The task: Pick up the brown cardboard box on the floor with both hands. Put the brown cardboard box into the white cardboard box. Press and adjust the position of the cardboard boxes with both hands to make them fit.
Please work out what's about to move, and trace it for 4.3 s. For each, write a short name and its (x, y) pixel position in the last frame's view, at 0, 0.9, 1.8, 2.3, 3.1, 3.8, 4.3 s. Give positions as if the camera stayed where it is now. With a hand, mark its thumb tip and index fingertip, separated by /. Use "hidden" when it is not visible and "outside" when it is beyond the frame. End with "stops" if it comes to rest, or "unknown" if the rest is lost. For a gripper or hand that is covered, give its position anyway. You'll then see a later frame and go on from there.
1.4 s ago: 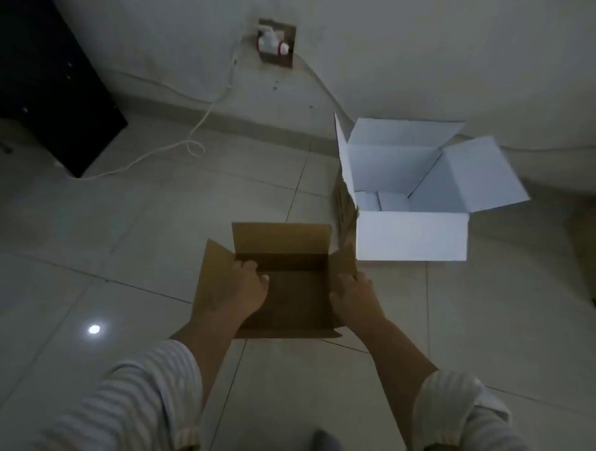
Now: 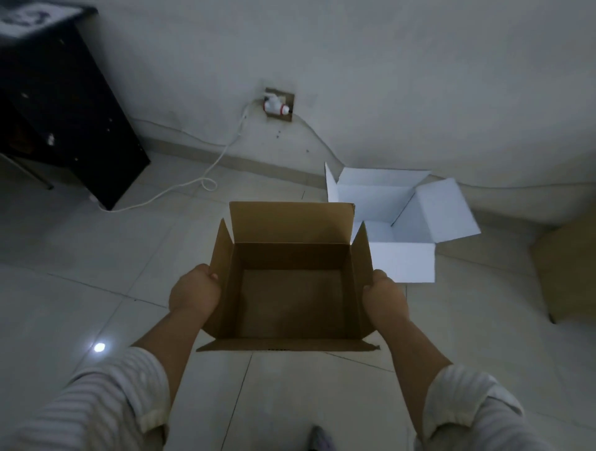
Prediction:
brown cardboard box: (292, 282) (460, 200) (418, 188) (398, 214) (392, 221) (400, 220) (410, 222)
white cardboard box: (389, 221) (389, 221) (389, 221) (389, 221) (391, 229) (400, 225) (410, 227)
left hand: (210, 272)/(209, 281) (373, 173)/(370, 183) (369, 181)/(370, 186) (357, 208)/(355, 212) (378, 246)/(363, 231) (385, 242)/(372, 238) (393, 242)/(379, 238)
right hand: (370, 285)/(369, 283) (552, 211)/(546, 205) (465, 194)/(463, 192) (436, 216)/(435, 214) (403, 246)/(405, 238) (412, 245)/(416, 246) (421, 247)/(424, 247)

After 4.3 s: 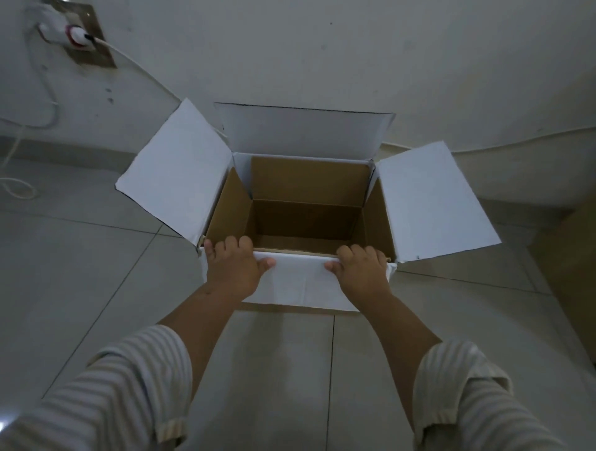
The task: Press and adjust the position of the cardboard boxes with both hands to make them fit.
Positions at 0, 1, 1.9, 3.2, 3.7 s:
brown cardboard box: (303, 210) (460, 243) (531, 227) (539, 198) (537, 191)
white cardboard box: (302, 219) (496, 267) (576, 242) (579, 206) (575, 199)
left hand: (271, 255)/(247, 249) (426, 287)/(395, 278) (506, 269)/(475, 261) (508, 236)/(490, 228) (504, 226)/(487, 218)
right hand: (329, 260)/(338, 260) (489, 294)/(490, 291) (563, 276)/(563, 275) (565, 236)/(563, 236) (561, 225)/(559, 225)

